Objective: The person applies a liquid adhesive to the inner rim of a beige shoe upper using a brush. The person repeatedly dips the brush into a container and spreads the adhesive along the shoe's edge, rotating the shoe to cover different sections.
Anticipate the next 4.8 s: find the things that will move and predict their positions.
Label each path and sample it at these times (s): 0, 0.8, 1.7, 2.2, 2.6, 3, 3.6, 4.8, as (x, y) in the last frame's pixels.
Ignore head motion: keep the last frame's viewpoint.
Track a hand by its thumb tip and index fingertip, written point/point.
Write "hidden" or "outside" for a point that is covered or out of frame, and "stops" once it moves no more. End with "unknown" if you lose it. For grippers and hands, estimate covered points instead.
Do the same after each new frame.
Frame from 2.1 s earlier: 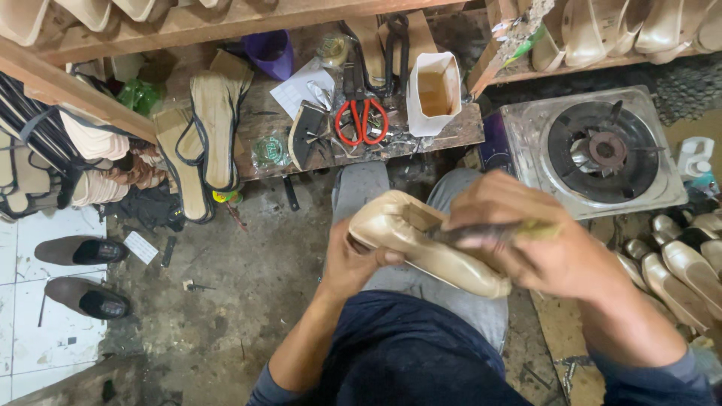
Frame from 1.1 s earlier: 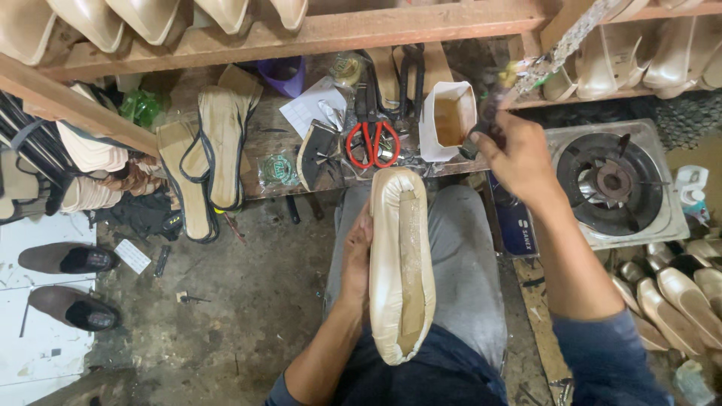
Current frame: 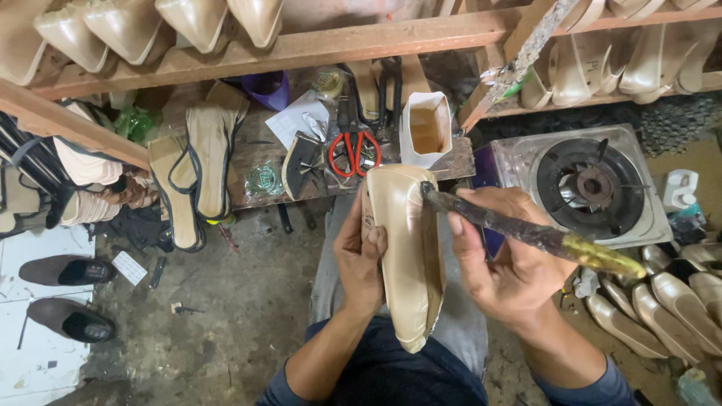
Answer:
beige shoe upper on last: (404, 255) (396, 275) (397, 285) (396, 288) (395, 288) (396, 288) (399, 286) (360, 273)
glue brush with yellow-tipped handle: (530, 233) (475, 266) (459, 298) (456, 303) (466, 307) (452, 312) (477, 285) (447, 113)
left hand: (379, 226)/(366, 186) (366, 237)/(361, 195) (372, 243)/(370, 200) (370, 239)/(374, 203) (367, 239)/(375, 204) (370, 237)/(377, 202) (375, 243)/(374, 203) (325, 236)/(359, 211)
right hand: (459, 212)/(471, 195) (429, 237)/(440, 221) (428, 258)/(432, 226) (429, 271)/(424, 236) (428, 266)/(425, 236) (427, 272)/(423, 242) (434, 254)/(436, 224) (446, 134)/(456, 127)

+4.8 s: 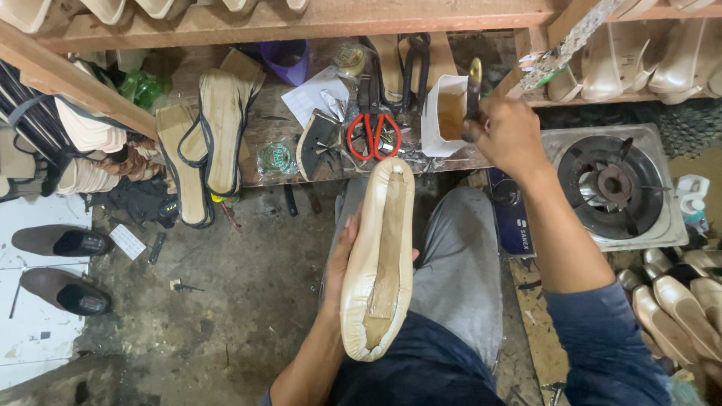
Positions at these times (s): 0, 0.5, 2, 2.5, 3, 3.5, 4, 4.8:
beige shoe upper on last: (379, 259) (408, 266) (412, 273) (409, 264) (410, 264) (407, 259) (396, 250) (396, 245)
glue brush with yellow-tipped handle: (474, 99) (524, 221) (523, 237) (505, 275) (510, 260) (499, 291) (475, 328) (443, 376)
left hand: (346, 220)/(380, 195) (380, 229)/(387, 187) (387, 233)/(397, 190) (383, 228)/(388, 187) (387, 228)/(392, 185) (375, 222)/(385, 182) (367, 212)/(375, 177) (368, 214)/(370, 176)
right hand: (470, 121)/(481, 115) (467, 212)/(475, 197) (474, 206)/(481, 195) (471, 264)/(465, 232) (462, 225)/(466, 214) (459, 273)/(456, 242) (440, 310)/(427, 286) (430, 331)/(419, 311)

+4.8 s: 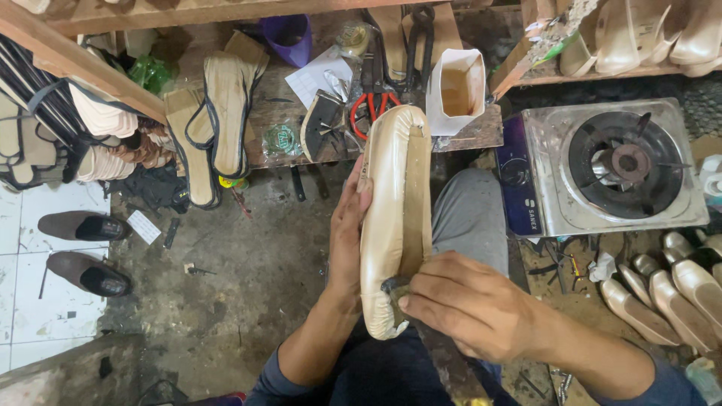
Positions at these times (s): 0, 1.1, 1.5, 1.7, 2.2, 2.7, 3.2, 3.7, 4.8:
beige shoe upper on last: (396, 221) (402, 224) (389, 212) (386, 205) (486, 191) (449, 58) outside outside outside
glue brush with yellow-tipped handle: (438, 344) (490, 186) (417, 328) (566, 298) (541, 134) (566, 143) (544, 166) (534, 166) (544, 192)
left hand: (368, 189)/(371, 153) (375, 183)/(409, 161) (360, 173)/(400, 158) (358, 170)/(401, 164) (447, 222)/(421, 171) (419, 151)/(391, 111) outside outside (475, 209)/(472, 170)
right hand: (427, 302)/(415, 280) (450, 221)/(445, 204) (404, 285)/(397, 273) (478, 273)/(483, 254) (534, 136)/(527, 101) (534, 147)/(560, 108) (508, 174)/(543, 129) (501, 176)/(534, 129) (513, 199)/(551, 166)

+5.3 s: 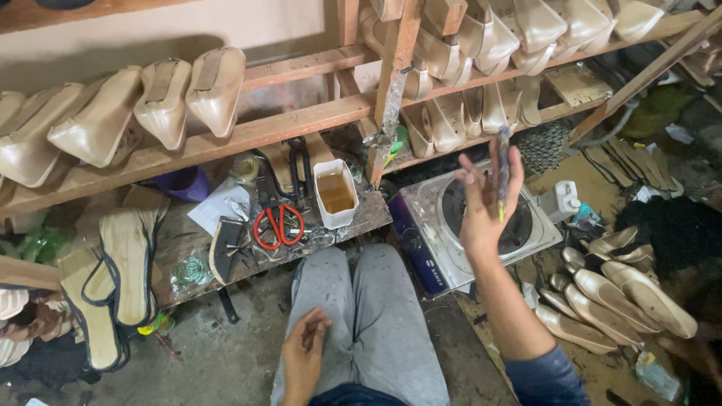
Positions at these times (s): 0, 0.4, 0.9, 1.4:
glue brush with yellow-tipped handle: (502, 171) (536, 16) (616, 65) (532, 223)
beige shoe upper on last: (492, 34) (518, 15) (533, 28) (445, 283)
left hand: (322, 325)/(319, 308) (320, 317)/(320, 303) (325, 316)/(327, 302) (401, 340)/(400, 265)
right hand: (470, 177)/(514, 149) (471, 20)/outside (577, 31)/(660, 45) (496, 258)/(518, 183)

